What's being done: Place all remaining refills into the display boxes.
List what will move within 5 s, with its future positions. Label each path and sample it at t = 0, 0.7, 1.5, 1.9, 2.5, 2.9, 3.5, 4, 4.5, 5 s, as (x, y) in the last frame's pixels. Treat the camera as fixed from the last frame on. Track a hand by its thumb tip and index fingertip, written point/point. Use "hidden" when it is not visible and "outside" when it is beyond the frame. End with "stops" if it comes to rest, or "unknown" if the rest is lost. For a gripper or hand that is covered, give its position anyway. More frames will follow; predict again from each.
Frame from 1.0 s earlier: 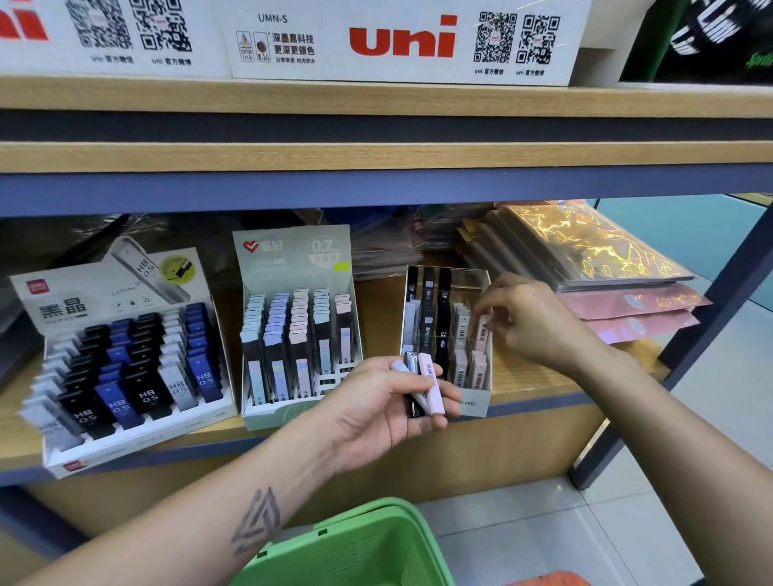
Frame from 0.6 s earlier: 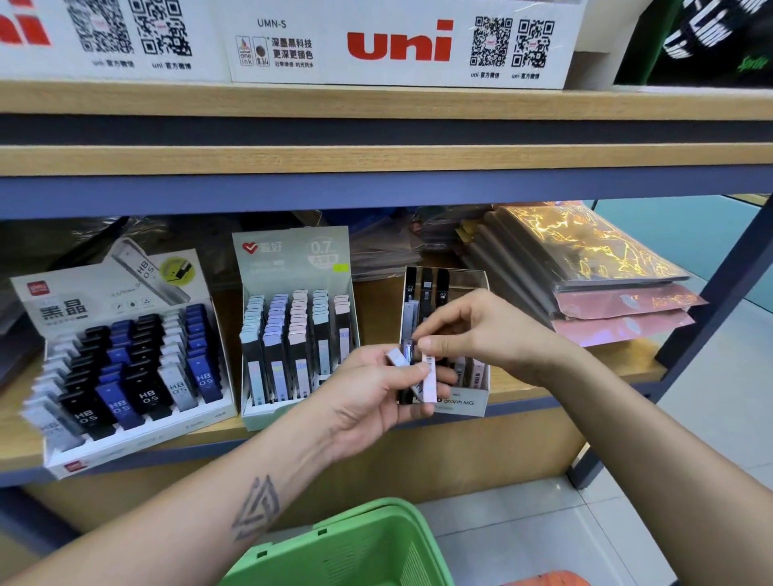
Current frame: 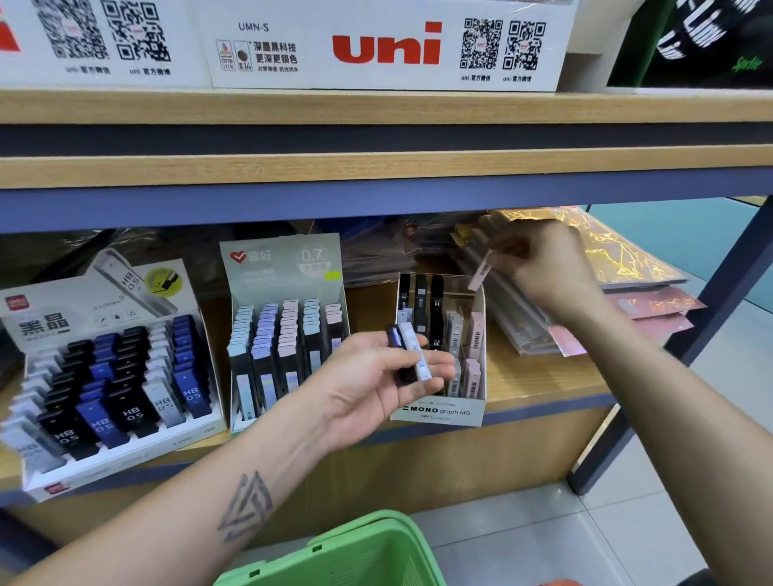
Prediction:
pale grey lead refill case: (414, 350) (411, 346) (422, 299) (457, 268) (455, 294) (455, 293) (455, 292) (455, 290) hidden hidden
dark blue lead refill case: (400, 354) (397, 350) (375, 317) (387, 339) (401, 344) (402, 339) (401, 321) (426, 273) (412, 292) hidden
left hand: (422, 356)/(430, 345) (416, 360)/(428, 347) (403, 325)/(405, 325) (401, 317)/(411, 320) (405, 340)/(424, 336) (406, 342)/(431, 334) (407, 330)/(401, 323) (407, 354)/(408, 323) (392, 377)/(400, 321) (389, 372)/(399, 324)
right hand: (491, 254)/(486, 242) (455, 269)/(450, 261) (428, 299)/(424, 278) (467, 256)/(467, 239) (464, 275)/(452, 268) (416, 285)/(412, 282) (401, 305)/(395, 287) (442, 255)/(432, 242) (407, 272)/(403, 266) (426, 277)/(413, 278)

